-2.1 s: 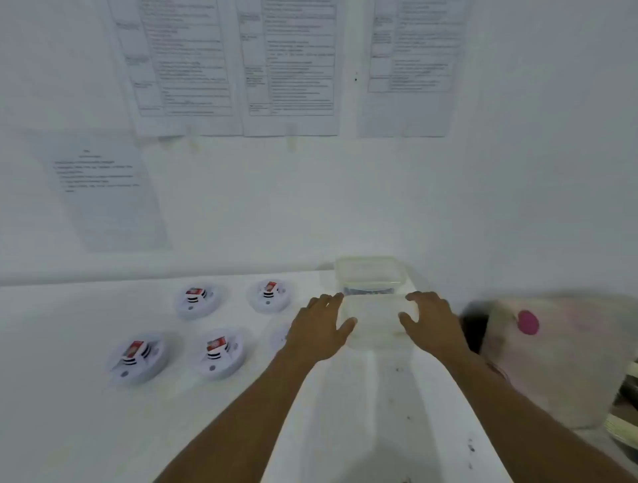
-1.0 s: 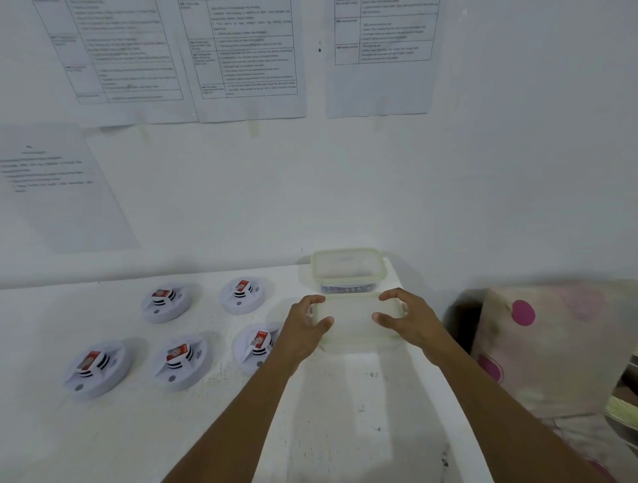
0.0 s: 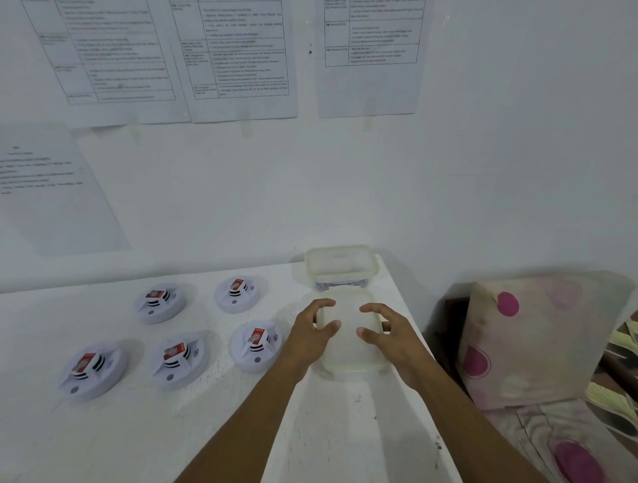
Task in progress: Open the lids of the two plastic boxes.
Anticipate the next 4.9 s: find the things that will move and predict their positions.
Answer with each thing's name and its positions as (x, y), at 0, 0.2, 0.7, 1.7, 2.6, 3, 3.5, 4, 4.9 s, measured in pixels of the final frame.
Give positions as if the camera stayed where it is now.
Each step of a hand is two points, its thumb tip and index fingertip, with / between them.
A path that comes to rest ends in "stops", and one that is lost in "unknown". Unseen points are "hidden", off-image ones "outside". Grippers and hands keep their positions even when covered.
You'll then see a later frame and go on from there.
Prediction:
large clear lid with green rim: (351, 329) (352, 330) (351, 330) (361, 329) (359, 316) (359, 318) (355, 296) (345, 291) (310, 291)
large clear plastic box: (351, 340) (352, 340) (352, 341) (362, 341) (360, 330) (360, 332) (353, 329) (353, 329) (381, 323)
left hand: (338, 319)/(338, 302) (341, 317)/(342, 301) (340, 321)/(337, 305) (345, 322)/(327, 299) (328, 312)/(313, 283) (327, 314)/(315, 286) (315, 293)/(308, 263) (292, 301)/(295, 275) (280, 295)/(276, 280)
right hand: (356, 326)/(359, 308) (357, 326)/(357, 309) (355, 327)/(363, 304) (368, 327)/(393, 295) (391, 309)/(405, 289) (391, 313)/(407, 300) (400, 292)/(407, 267) (389, 295)/(397, 277) (423, 313)/(423, 296)

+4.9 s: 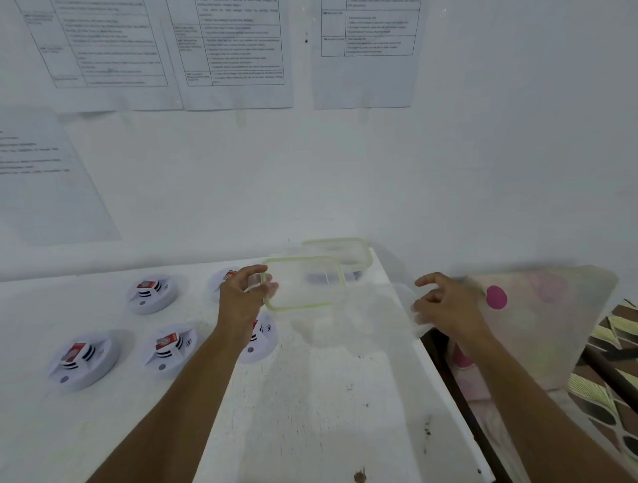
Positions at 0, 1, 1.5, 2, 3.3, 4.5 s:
large clear lid with green rim: (304, 283) (349, 332) stops
large clear plastic box: (374, 314) (348, 319) stops
left hand: (274, 286)/(269, 271) (310, 310)/(306, 299) (307, 271)/(300, 258) (310, 254)/(307, 247) (320, 254)/(308, 243) (311, 251)/(308, 256)
right hand: (415, 304)/(416, 288) (386, 306)/(387, 309) (373, 266)/(376, 265) (362, 252)/(368, 249) (341, 257)/(356, 243) (339, 259)/(344, 240)

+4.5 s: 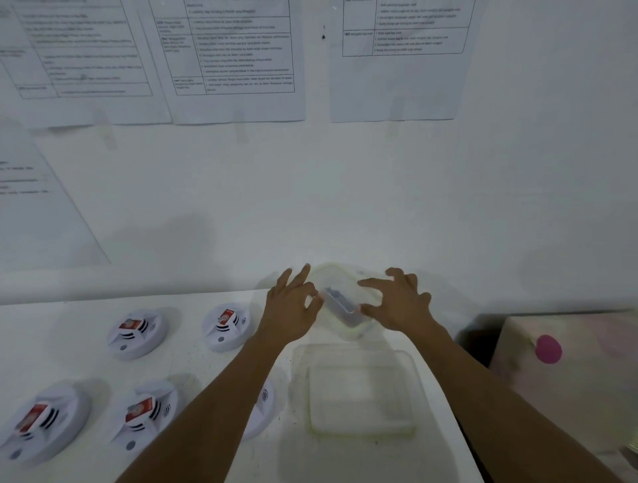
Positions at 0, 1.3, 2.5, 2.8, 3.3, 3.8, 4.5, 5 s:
small clear lid with green rim: (344, 295) (339, 268) (292, 279) (282, 271) (338, 300) (345, 318) (350, 323) (345, 322)
small clear box of batteries: (344, 306) (342, 308) (345, 309) (363, 312) (358, 292) (345, 306) (347, 302) (344, 310)
left hand: (322, 293)/(318, 296) (286, 266)/(285, 247) (255, 287)/(246, 273) (247, 284)/(236, 267) (299, 303)/(292, 287) (294, 291)/(296, 282) (310, 284)/(318, 299) (314, 298)/(310, 274)
right hand: (356, 305)/(363, 279) (395, 254)/(396, 252) (387, 307)/(390, 293) (409, 300)/(409, 284) (407, 295)/(408, 278) (384, 301)/(393, 296) (365, 310)/(380, 284) (375, 299)/(367, 290)

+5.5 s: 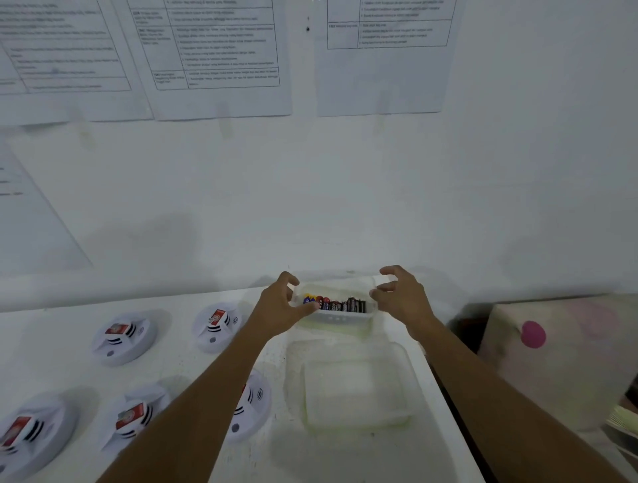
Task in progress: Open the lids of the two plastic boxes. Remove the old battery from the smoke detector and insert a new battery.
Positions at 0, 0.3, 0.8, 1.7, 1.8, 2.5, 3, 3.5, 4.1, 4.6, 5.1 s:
round white smoke detector: (243, 403) (243, 403) (243, 403) (243, 403) (243, 403) (243, 403) (187, 429) (145, 425) (147, 398) (189, 380) (193, 373)
white battery cover plate: hidden hidden hidden hidden hidden hidden hidden (187, 408) (249, 402) (255, 410) (255, 410)
black AA battery: hidden hidden hidden hidden hidden hidden hidden hidden (158, 403) (201, 385) (194, 391)
black AA battery: hidden hidden hidden hidden hidden hidden hidden hidden (166, 411) (211, 391) (216, 388)
left hand: (317, 302)/(299, 285) (320, 301)/(300, 279) (322, 302)/(300, 280) (316, 308)/(299, 289) (321, 331)/(311, 311) (303, 370)/(289, 341) (208, 372)/(221, 357) (155, 371)/(191, 363) (136, 369)/(167, 346) (168, 357)/(206, 337) (175, 355)/(207, 333)
right hand: (372, 294)/(380, 275) (370, 300)/(374, 283) (373, 297)/(375, 280) (389, 299)/(385, 291) (390, 324)/(385, 318) (376, 342)/(375, 327) (262, 388)/(253, 373) (148, 435)/(169, 387) (257, 390)/(244, 382) (181, 402)/(186, 381) (180, 397)/(201, 378)

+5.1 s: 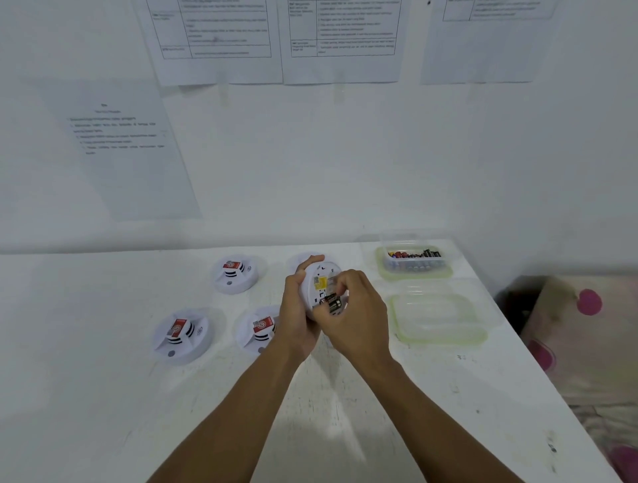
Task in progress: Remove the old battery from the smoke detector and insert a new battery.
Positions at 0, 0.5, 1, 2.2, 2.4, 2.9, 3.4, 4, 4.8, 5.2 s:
round white smoke detector: (323, 289) (334, 283) (357, 289) (356, 271) (363, 278) (369, 275) (369, 254) (364, 253) (350, 250) (351, 249)
black AA battery: (331, 299) (360, 277) (411, 313) stops
black AA battery: (335, 306) (339, 299) (359, 305) (379, 276) (422, 291) (418, 317) stops
blue and yellow AA battery: hidden hidden hidden hidden hidden hidden (390, 256) (400, 249) (355, 264) (356, 264)
left hand: (306, 275)/(325, 263) (317, 264)/(334, 253) (337, 263)/(356, 257) (333, 250)/(351, 241) (344, 255)/(360, 249) (352, 256)/(365, 248) (350, 236)/(364, 229) (346, 238)/(360, 230) (323, 234)/(341, 224) (328, 235)/(344, 227)
right hand: (318, 304)/(334, 291) (362, 279)/(362, 273) (413, 304)/(409, 303) (388, 269)/(390, 262) (423, 284)/(423, 279) (426, 285)/(418, 285) (395, 256)/(391, 251) (398, 238)/(397, 235) (374, 266)/(363, 263) (398, 249)/(391, 245)

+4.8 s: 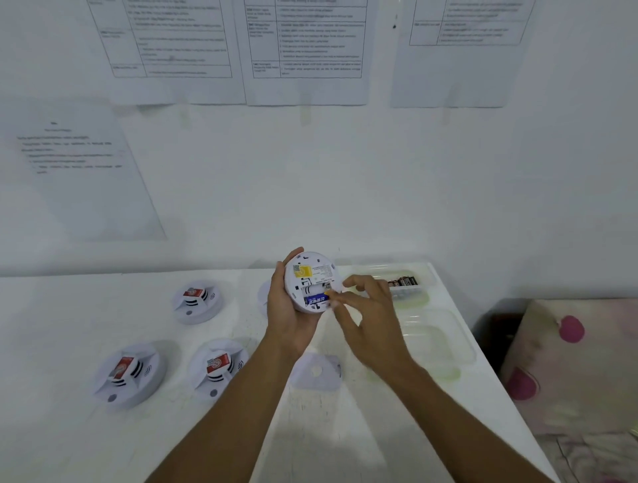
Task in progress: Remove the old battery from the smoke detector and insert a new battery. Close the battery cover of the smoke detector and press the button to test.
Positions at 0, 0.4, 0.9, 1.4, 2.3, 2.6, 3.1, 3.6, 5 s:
round white smoke detector: (312, 282) (316, 281) (318, 281) (315, 283) (296, 312) (273, 324) (249, 336) (262, 334) (280, 326)
white battery cover plate: (316, 371) (316, 371) (316, 371) (316, 371) (316, 371) (316, 371) (310, 374) (315, 343) (292, 326)
blue and yellow AA battery: (317, 298) (322, 295) (322, 295) (321, 298) (299, 333) (279, 343) (253, 355) (268, 354) hidden
blue and yellow AA battery: hidden hidden (368, 284) (373, 278) (303, 321) (277, 333) (253, 345) (267, 343) hidden
left hand: (284, 264)/(305, 252) (292, 263)/(310, 254) (296, 262)/(314, 254) (295, 264)/(312, 256) (280, 290)/(299, 278) (252, 300)/(273, 288) (224, 315)/(247, 298) (238, 313)/(261, 299) (256, 301)/(283, 290)
right hand: (337, 301)/(326, 296) (371, 275)/(365, 271) (365, 279)/(366, 279) (379, 265)/(374, 265) (293, 324)/(312, 320) (300, 334)/(310, 334) (294, 392)/(298, 342) (310, 320)/(309, 307) (269, 323)/(284, 304)

